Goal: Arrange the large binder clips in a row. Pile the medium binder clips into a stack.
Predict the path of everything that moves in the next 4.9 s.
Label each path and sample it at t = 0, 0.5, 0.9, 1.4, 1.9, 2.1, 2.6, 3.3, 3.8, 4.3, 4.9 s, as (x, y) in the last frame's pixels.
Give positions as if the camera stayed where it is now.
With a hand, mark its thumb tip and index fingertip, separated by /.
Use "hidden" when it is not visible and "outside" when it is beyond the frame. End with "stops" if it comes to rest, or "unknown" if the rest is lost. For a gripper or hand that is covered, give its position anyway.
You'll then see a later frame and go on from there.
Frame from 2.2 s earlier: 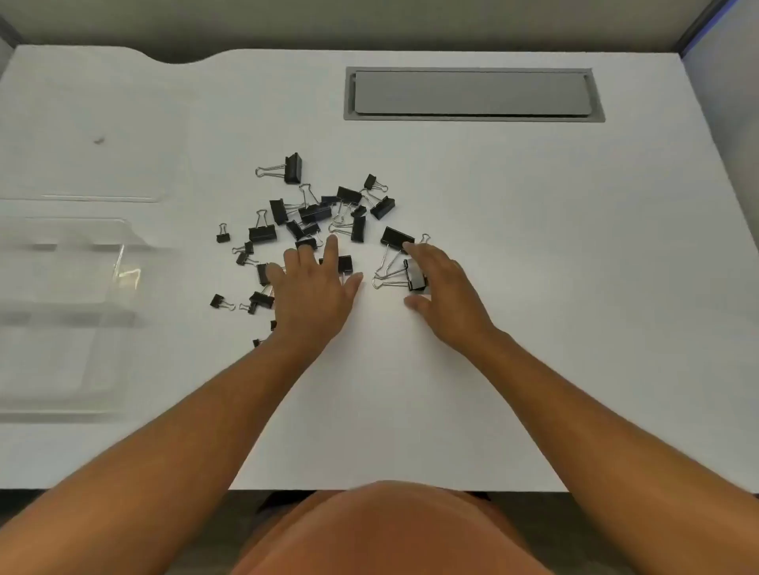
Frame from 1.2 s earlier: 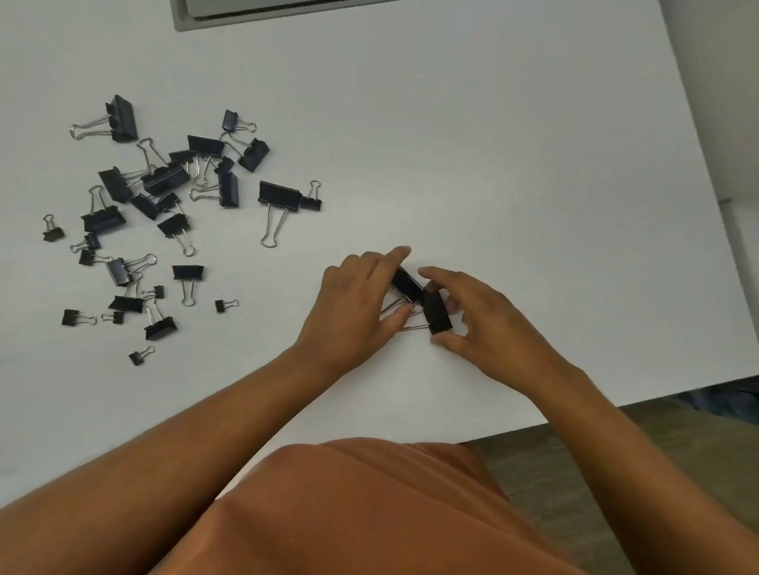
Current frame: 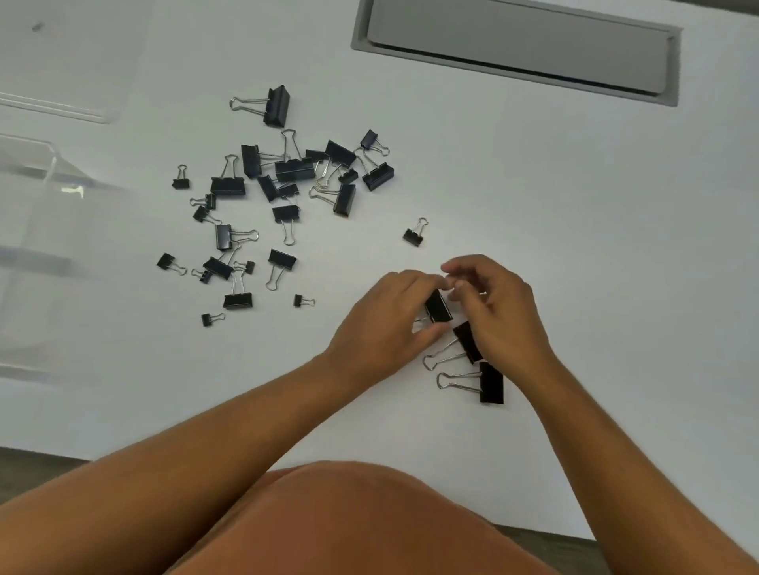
large black binder clip: (490, 383) (490, 383) (490, 383) (490, 383) (490, 383) (490, 383) (490, 383) (526, 412) (557, 419) (591, 425) (571, 424)
large black binder clip: (467, 343) (520, 360) (521, 359) (523, 357) (523, 357) (523, 357) (523, 357) (519, 365) (560, 373) (575, 380) (569, 378)
large black binder clip: (438, 306) (504, 316) (502, 316) (501, 316) (501, 316) (501, 316) (501, 316) (501, 316) (547, 342) stops
large black binder clip: (276, 107) (276, 107) (276, 107) (276, 107) (306, 103) (351, 78) (556, 292) (556, 370) (602, 373) (607, 378) (602, 374)
large black binder clip: (294, 171) (294, 171) (306, 173) (320, 176) (332, 179) (316, 149) (470, 322) (456, 374) (490, 384) (526, 395) (516, 392)
left hand: (441, 325)/(441, 284) (487, 337)/(490, 296) (340, 170)/(326, 149) (351, 161)/(334, 164) (345, 186)/(337, 179) (324, 152)/(314, 155) (464, 324)/(458, 319) (479, 388)/(471, 313) (560, 395)/(536, 348) (518, 391)/(515, 336) (292, 376)/(301, 368)
right hand: (466, 284)/(445, 269) (530, 311)/(515, 292) (382, 219)/(369, 209) (371, 124)/(353, 120) (301, 129)/(302, 105) (332, 95)/(346, 72) (534, 298)/(540, 273) (482, 411)/(542, 353) (544, 403)/(578, 360) (585, 402)/(634, 366) (340, 364)/(341, 346)

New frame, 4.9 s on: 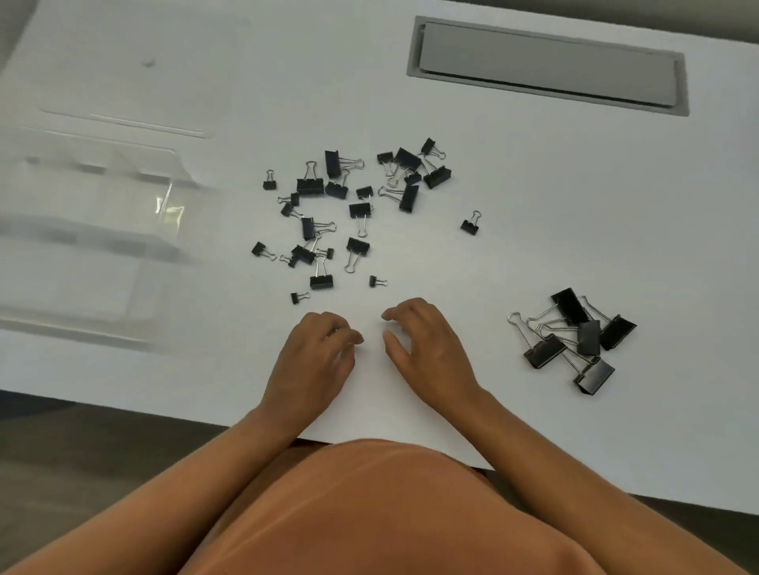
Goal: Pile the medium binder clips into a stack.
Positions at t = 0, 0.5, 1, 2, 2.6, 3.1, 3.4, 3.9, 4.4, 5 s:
tiny black binder clip: (374, 281) (354, 307) (338, 310) (289, 322) (289, 322) (289, 322) (305, 328) (319, 326) (331, 332) (331, 332)
tiny black binder clip: (295, 298) (295, 298) (318, 306) (319, 320) (319, 320) (319, 320) (315, 320) (314, 323) stops
tiny black binder clip: (293, 261) (293, 261) (293, 261) hidden (274, 270) (316, 336) (313, 333) (312, 339) (315, 344) (318, 349)
tiny black binder clip: (330, 254) (330, 254) (330, 254) (328, 253) (352, 289) (339, 320) (328, 318) stops
left hand: (343, 348)/(352, 339) (293, 314)/(293, 303) (291, 313)/(287, 297) (288, 268)/(283, 250) (269, 275)/(264, 272) (313, 337)/(316, 315) (314, 340)/(309, 289) (302, 344)/(303, 312) (260, 304)/(259, 286) (260, 261)/(252, 251)
right hand: (389, 333)/(388, 317) (370, 314)/(363, 309) (332, 322)/(327, 317) (338, 255)/(328, 244) (355, 299)/(344, 288) (345, 349)/(339, 306) (331, 342)/(321, 305) (315, 342)/(309, 313) (309, 339)/(308, 309) (316, 241)/(302, 223)

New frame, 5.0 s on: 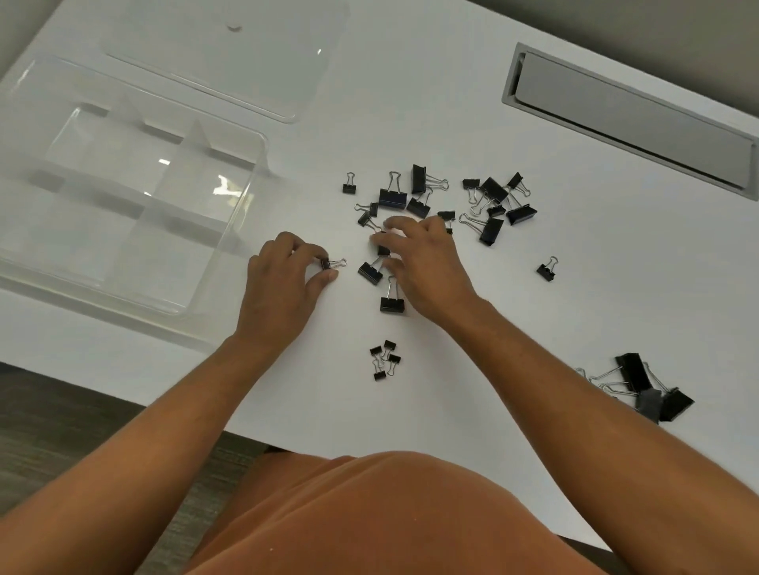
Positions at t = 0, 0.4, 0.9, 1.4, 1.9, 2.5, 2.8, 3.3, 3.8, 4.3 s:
medium black binder clip: (384, 247) (413, 268) hidden hidden hidden hidden hidden hidden hidden hidden
medium black binder clip: (370, 273) (368, 270) (361, 284) (385, 307) (377, 307) (332, 284) (362, 298) (481, 328) (473, 371) (466, 400)
medium black binder clip: (393, 305) (393, 305) (394, 306) (397, 303) (391, 302) hidden hidden hidden (484, 359) (472, 378)
medium black binder clip: (433, 272) (433, 272) (433, 272) (433, 272) (433, 272) (420, 289) (414, 297) (498, 351) (498, 377) (498, 388)
left hand: (329, 269)/(320, 257) (371, 281)/(365, 256) (366, 295)/(364, 272) (400, 321)/(396, 295) (385, 292)/(384, 285) (356, 285)/(356, 279) (374, 305)/(376, 287) (487, 334)/(490, 315) (481, 382)/(482, 347) (486, 401)/(477, 345)
right hand: (390, 259)/(378, 236) (411, 281)/(407, 262) (397, 310)/(392, 301) (429, 297)/(435, 282) (420, 305)/(408, 272) (416, 293)/(399, 270) (413, 316)/(392, 297) (494, 360)/(497, 340) (482, 396)/(495, 349) (497, 410)/(505, 361)

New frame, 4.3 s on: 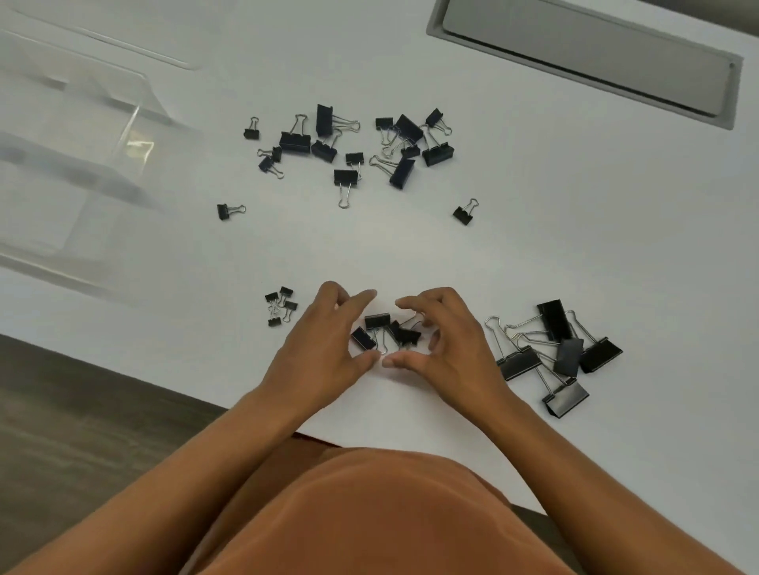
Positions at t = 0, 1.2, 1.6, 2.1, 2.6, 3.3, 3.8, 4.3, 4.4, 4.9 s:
medium black binder clip: (345, 178) (373, 305) stops
medium black binder clip: (324, 151) (324, 151) (324, 151) (319, 165) (317, 200) (372, 250) (391, 290) (380, 292) (382, 292) (398, 316)
wide medium black binder clip: (295, 142) (295, 142) (295, 142) (295, 142) (303, 141) (324, 238) stops
left hand: (380, 348)/(373, 290) (383, 304)/(384, 292) (348, 284)/(356, 272) (271, 227)/(277, 210) (299, 136)/(293, 128) (322, 239)/(331, 225) (311, 252)/(329, 225) (354, 312)/(361, 297) (353, 312)/(360, 293) (345, 292)/(343, 267)
right hand: (385, 355)/(397, 305) (403, 292)/(394, 283) (382, 268)/(372, 258) (329, 200)/(319, 174) (326, 216)/(309, 183) (361, 264)/(373, 241) (404, 300)/(381, 277) (389, 290)/(367, 264) (399, 296)/(367, 266) (406, 316)/(392, 298)

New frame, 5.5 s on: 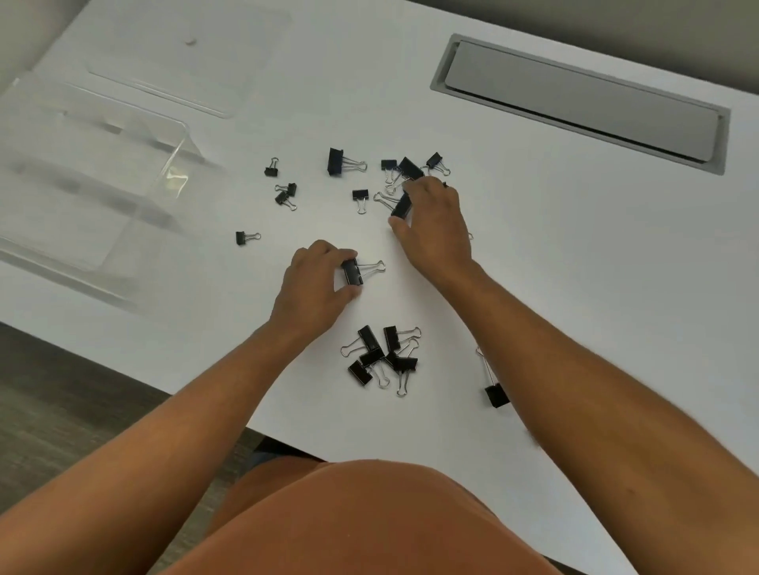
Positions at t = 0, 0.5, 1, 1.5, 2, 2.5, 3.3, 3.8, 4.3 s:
wide medium black binder clip: (352, 272) (362, 273) (362, 273) (363, 271) (362, 267) (365, 259) (365, 259) hidden hidden
wide medium black binder clip: (402, 206) (389, 265) (404, 260) (399, 264) (393, 268) (393, 271) (393, 271) (395, 266) hidden
wide medium black binder clip: (436, 192) (436, 192) (434, 193) (401, 261) (402, 267) (405, 270) (405, 270) (406, 268) hidden
wide medium black binder clip: (410, 168) (410, 168) (410, 168) (410, 168) (410, 168) (410, 174) (423, 233) (414, 243) (406, 252)
wide medium black binder clip: (336, 161) (336, 161) (336, 161) (336, 161) (336, 161) (336, 161) (358, 204) (358, 253) (356, 250)
left hand: (357, 287)/(351, 252) (366, 288)/(366, 253) (372, 292)/(374, 224) (373, 295)/(368, 231) (374, 286)/(374, 239) (346, 255)/(354, 202) (367, 214)/(360, 185) (367, 262)/(362, 232) (328, 266)/(360, 232)
right hand: (398, 219)/(409, 191) (385, 270)/(392, 262) (427, 199)/(431, 186) (398, 271)/(398, 255) (391, 283)/(395, 251) (439, 205)/(414, 172) (414, 240)/(419, 215) (387, 275)/(399, 247) (419, 263)/(406, 237)

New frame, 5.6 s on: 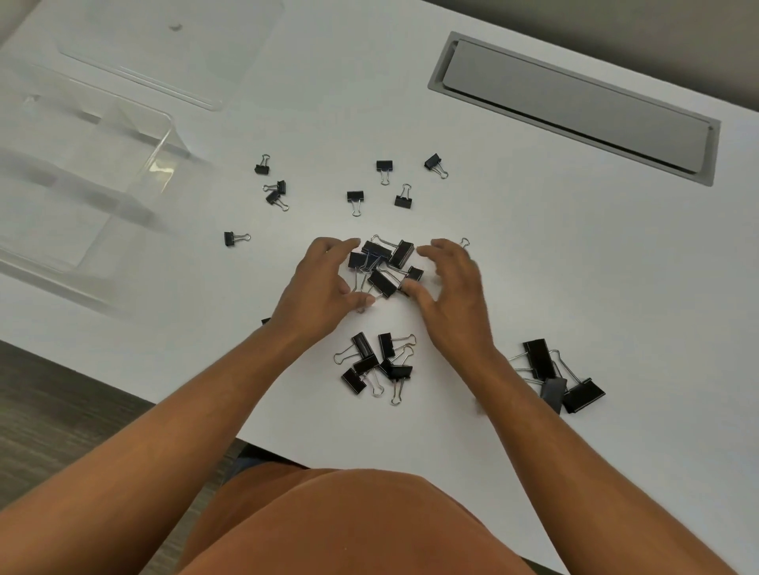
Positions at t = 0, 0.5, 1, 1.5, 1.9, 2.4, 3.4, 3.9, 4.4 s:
small black binder clip: (454, 251) (454, 251) (454, 251) (454, 251) (453, 249) (456, 233) (463, 236) (480, 249) hidden
small black binder clip: (356, 197) (361, 191) (366, 185) (387, 190) (450, 200) (495, 209) (495, 209) (495, 209) hidden
small black binder clip: (403, 202) (403, 202) (406, 197) (480, 221) (475, 229) (478, 234) (480, 238) (503, 254) hidden
small black binder clip: (384, 166) (384, 166) (384, 166) (384, 166) (384, 166) (384, 166) (463, 208) (488, 224) hidden
small black binder clip: (433, 161) (433, 161) (433, 161) (433, 161) (433, 161) (433, 161) (492, 218) (500, 228) hidden
left hand: (371, 292)/(358, 239) (384, 212)/(383, 184) (372, 217)/(370, 201) (369, 216)/(377, 198) (429, 215)/(436, 206) (432, 219)/(447, 180) (436, 215)/(454, 198) (445, 217)/(473, 200) (314, 279)/(334, 276)
right hand: (408, 280)/(419, 251) (452, 252)/(442, 249) (427, 223)/(410, 197) (498, 227)/(482, 204) (456, 249)/(468, 220) (462, 247)/(477, 219) (479, 249)/(487, 200) (491, 259)/(510, 216) (466, 239)/(462, 228)

